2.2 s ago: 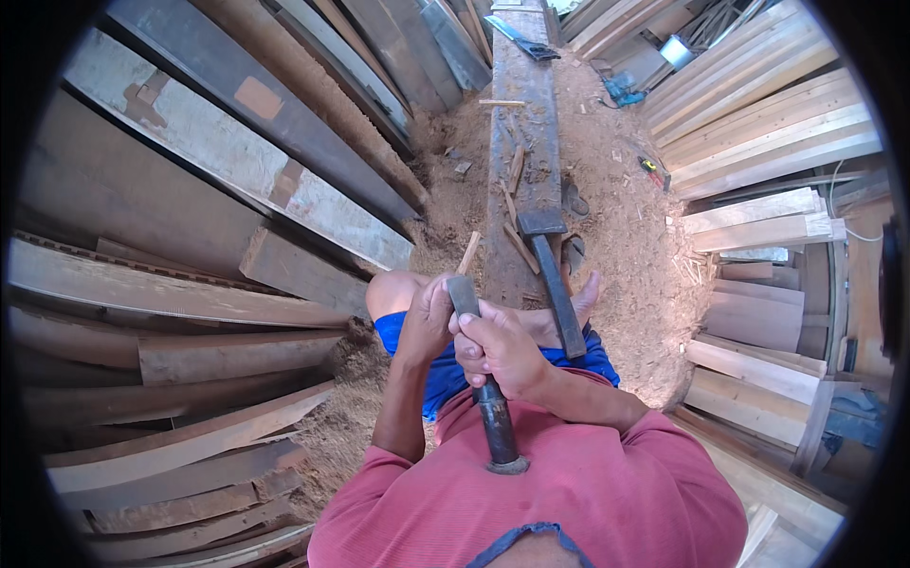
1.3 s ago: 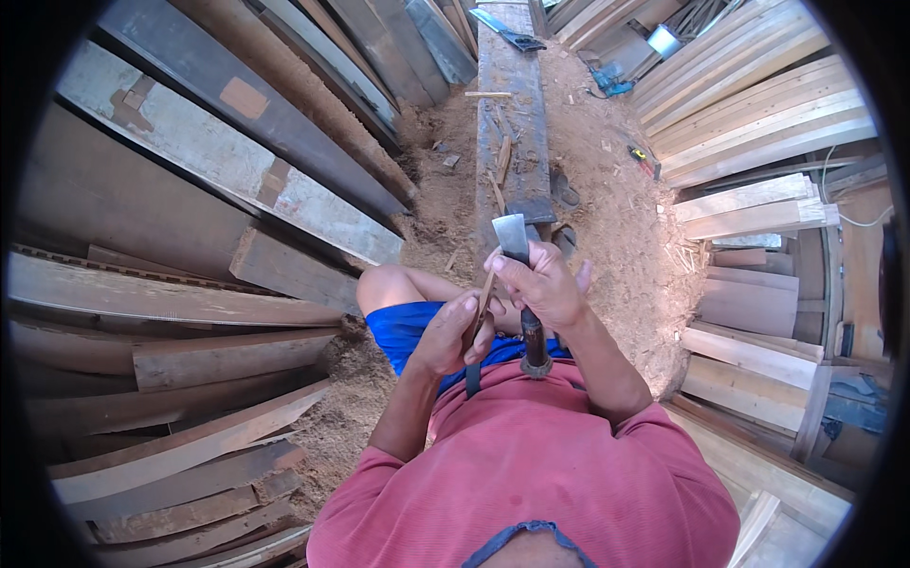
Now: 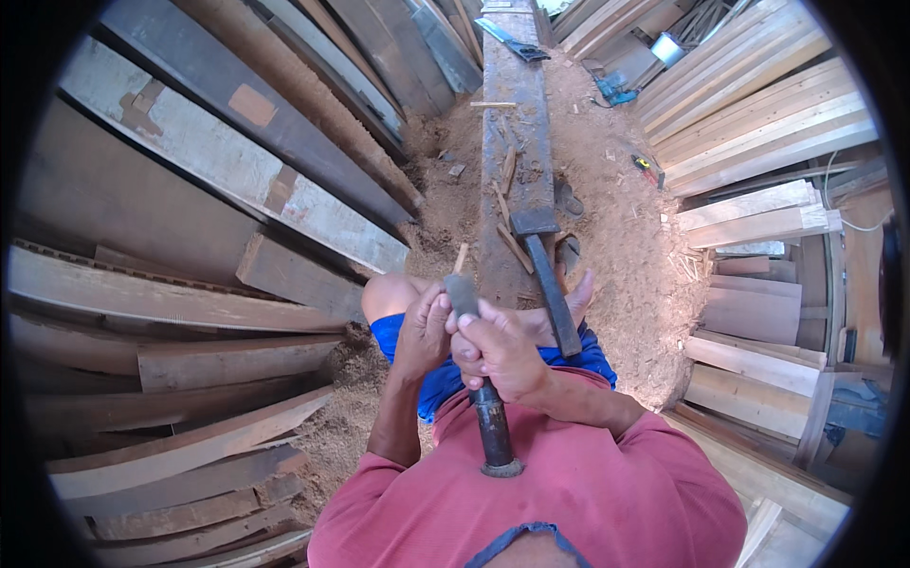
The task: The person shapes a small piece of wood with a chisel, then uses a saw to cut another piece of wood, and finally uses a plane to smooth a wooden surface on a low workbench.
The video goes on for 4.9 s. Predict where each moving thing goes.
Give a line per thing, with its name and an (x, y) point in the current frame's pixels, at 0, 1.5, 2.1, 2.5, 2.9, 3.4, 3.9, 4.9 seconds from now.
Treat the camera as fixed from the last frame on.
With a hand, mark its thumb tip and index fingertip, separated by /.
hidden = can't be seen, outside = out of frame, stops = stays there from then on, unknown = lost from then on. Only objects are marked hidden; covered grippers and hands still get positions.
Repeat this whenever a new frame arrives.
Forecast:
chisel with dark handle: (481, 373) (514, 338) (541, 355) (513, 302) (516, 298) (511, 302) (472, 374) (512, 299)
thin wooden peg: (456, 273) (438, 309) (470, 365) (464, 299) (472, 296) (458, 279) (453, 272) (469, 288)
left hand: (447, 298)/(461, 308) (428, 315)/(451, 333) (453, 360)/(459, 375) (454, 301)/(474, 308) (465, 308)/(481, 314) (447, 285)/(466, 291) (438, 289)/(463, 290) (452, 301)/(477, 318)
right hand: (464, 325)/(456, 332) (513, 273)/(502, 277) (540, 298)/(525, 307) (478, 270)/(477, 270) (487, 264)/(481, 264) (513, 247)/(499, 237) (454, 316)/(445, 323) (502, 250)/(491, 246)

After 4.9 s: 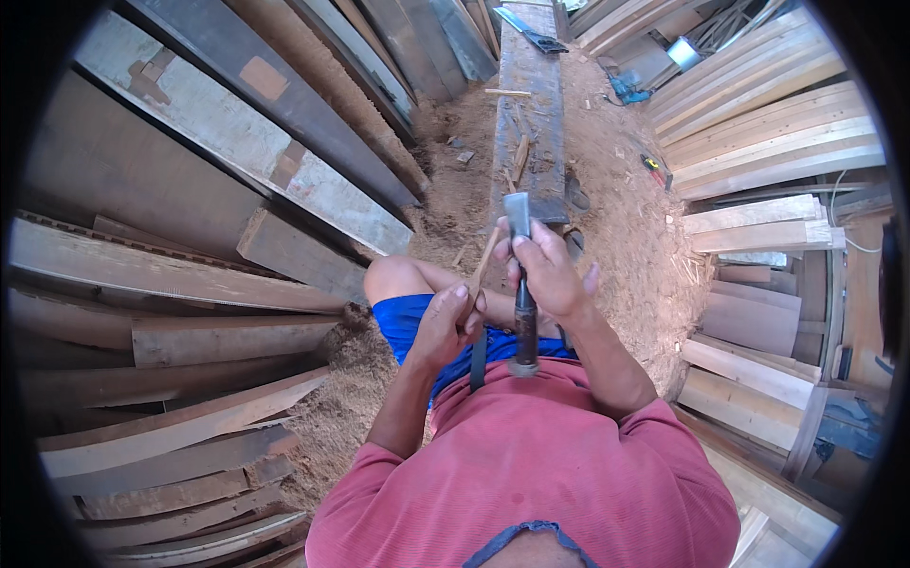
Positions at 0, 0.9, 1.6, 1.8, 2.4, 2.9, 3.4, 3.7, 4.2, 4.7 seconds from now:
chisel with dark handle: (523, 287) (564, 332) (483, 363) (492, 362) (517, 317) (486, 354) (522, 315) (474, 358) (525, 300) (529, 292)
thin wooden peg: (479, 273) (466, 329) (459, 246) (467, 245) (445, 256) (459, 239) (450, 269) (455, 235) (469, 301) (485, 297)
left hand: (461, 285)/(485, 304) (457, 333)/(468, 351) (437, 265)/(458, 285) (446, 269)/(471, 289) (435, 267)/(461, 285) (438, 261)/(458, 281) (428, 274)/(459, 291) (433, 246)/(453, 266) (455, 305)/(475, 321) (479, 300)/(489, 315)
right hand: (516, 235)/(504, 231) (574, 263)/(558, 269) (460, 308)/(451, 317) (471, 306)/(461, 317) (517, 251)/(506, 256) (460, 298)/(453, 310) (525, 248)/(514, 253) (456, 293)/(447, 301) (497, 260)/(497, 249) (503, 273)/(502, 265)

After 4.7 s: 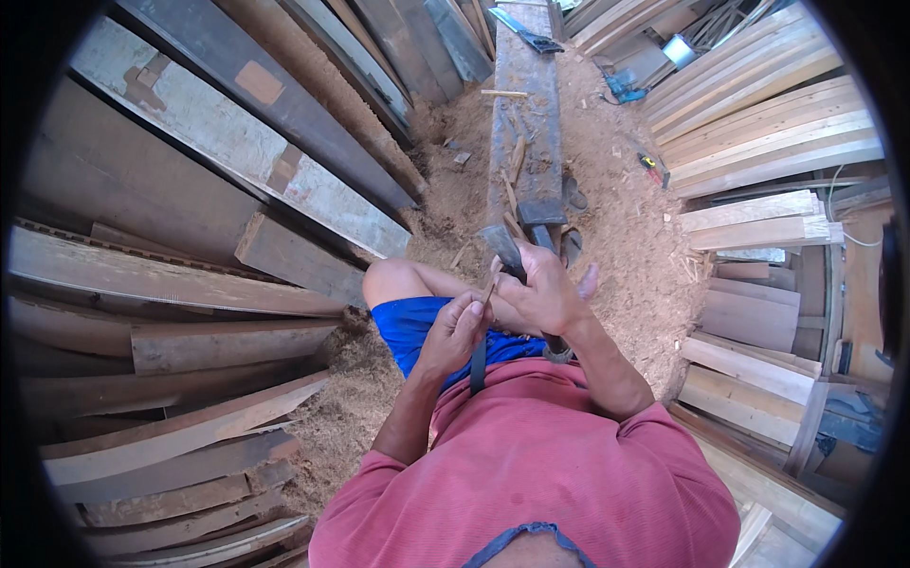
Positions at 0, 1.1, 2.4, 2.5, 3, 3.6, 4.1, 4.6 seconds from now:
chisel with dark handle: (529, 294) (499, 366) (543, 292) (536, 303) (489, 337) (560, 330) (483, 363) (528, 283)
thin wooden peg: (485, 300) (466, 286) (493, 291) (486, 277) (464, 228) (462, 315) (466, 247) (482, 289)
left hand: (478, 302)/(489, 317) (456, 305)/(477, 306) (479, 288)/(497, 313) (468, 278)/(488, 301) (443, 243)/(465, 257) (450, 314)/(465, 339) (442, 277)/(454, 291) (475, 303)/(484, 313)
right hand: (502, 275)/(501, 267) (482, 306)/(465, 316) (526, 250)/(520, 249) (528, 259)/(520, 252) (484, 276)/(472, 277) (568, 275)/(554, 280) (470, 319)/(462, 327) (505, 247)/(507, 248)

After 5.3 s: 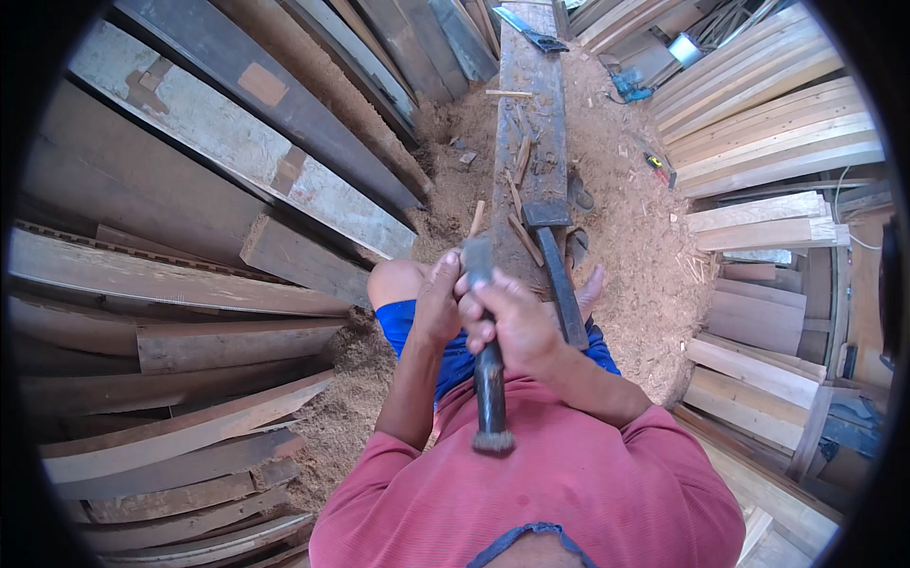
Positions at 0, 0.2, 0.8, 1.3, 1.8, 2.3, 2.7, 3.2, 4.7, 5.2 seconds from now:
chisel with dark handle: (486, 345) (479, 364) (577, 350) (471, 363) (480, 354) (488, 368) (521, 318) (502, 363) (496, 366) (573, 337)
thin wooden peg: (471, 237) (466, 252) (482, 344) (458, 239) (455, 241) (468, 257) (458, 275) (466, 303) (477, 253) (504, 361)
left hand: (446, 254)/(471, 267) (445, 267)/(464, 276) (466, 344)/(470, 356) (429, 247)/(451, 266) (430, 267)/(454, 283) (451, 289)/(467, 303) (441, 283)/(459, 309) (455, 314)/(463, 332) (459, 270)/(478, 286) (481, 357)/(484, 376)
right hand: (476, 283)/(463, 286) (461, 310)/(451, 317) (575, 290)/(561, 300) (453, 307)/(445, 312) (467, 291)/(459, 298) (487, 312)/(478, 326) (520, 259)/(509, 263) (495, 312)/(486, 320) (479, 307)/(467, 316) (585, 284)/(563, 285)

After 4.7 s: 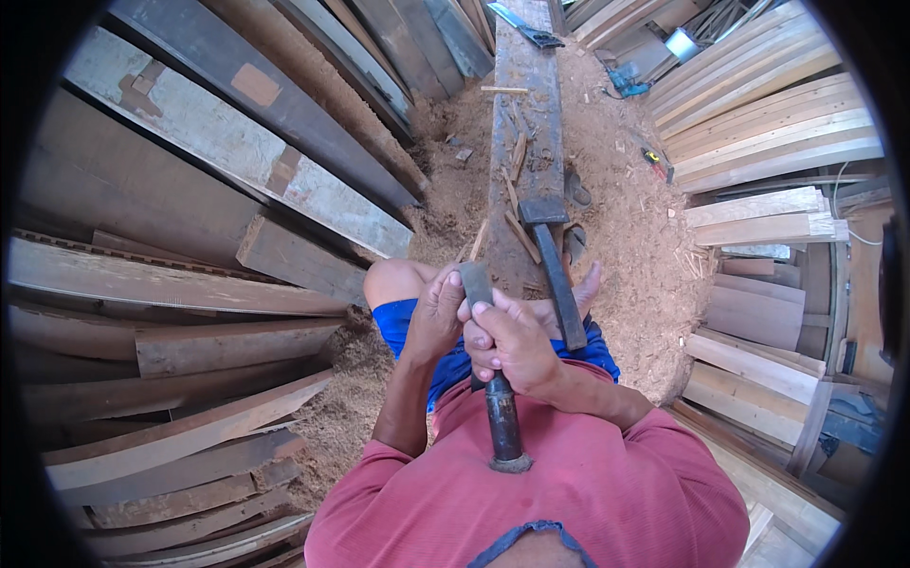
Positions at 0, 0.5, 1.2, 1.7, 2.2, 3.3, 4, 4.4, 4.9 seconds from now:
chisel with dark handle: (493, 366) (570, 338) (555, 289) (510, 332) (493, 373) (505, 355) (478, 371) (552, 343) (531, 296)
thin wooden peg: (473, 253) (502, 360) (501, 287) (470, 247) (470, 249) (469, 301) (462, 250) (492, 329) (483, 299)
left hand: (455, 270)/(475, 286) (478, 357)/(482, 376) (490, 298)/(497, 300) (453, 252)/(473, 267) (449, 273)/(469, 285) (454, 314)/(463, 317) (436, 267)/(456, 289) (467, 337)/(474, 357) (466, 291)/(491, 316)
right hand: (476, 307)/(464, 317) (582, 284)/(560, 285) (524, 249)/(526, 253) (509, 261)/(493, 261) (472, 312)/(460, 325) (505, 301)/(492, 310) (457, 311)/(447, 322) (544, 300)/(527, 308) (500, 253)/(494, 250)

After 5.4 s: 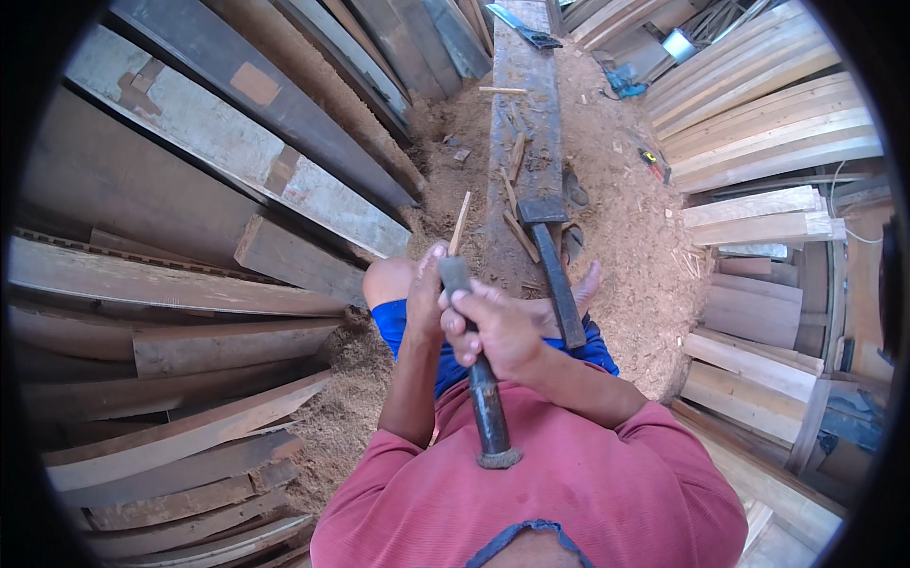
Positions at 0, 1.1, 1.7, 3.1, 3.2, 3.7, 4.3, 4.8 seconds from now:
chisel with dark handle: (478, 362) (527, 291) (499, 320) (576, 303) (552, 298) (522, 299) (510, 353) (498, 364)
thin wooden peg: (455, 239) (481, 300) (456, 252) (460, 324) (472, 306) (479, 266) (455, 285) (481, 255)
left hand: (436, 244)/(455, 263) (464, 290)/(492, 314) (442, 253)/(465, 264) (444, 322)/(466, 347) (451, 310)/(477, 334) (464, 271)/(485, 290) (445, 293)/(464, 315) (462, 275)/(485, 291)
right hand: (457, 291)/(447, 299) (499, 242)/(491, 245) (503, 245)/(486, 248) (581, 243)/(566, 242) (539, 250)/(527, 248) (535, 237)/(520, 231) (507, 286)/(494, 293) (478, 303)/(469, 316)

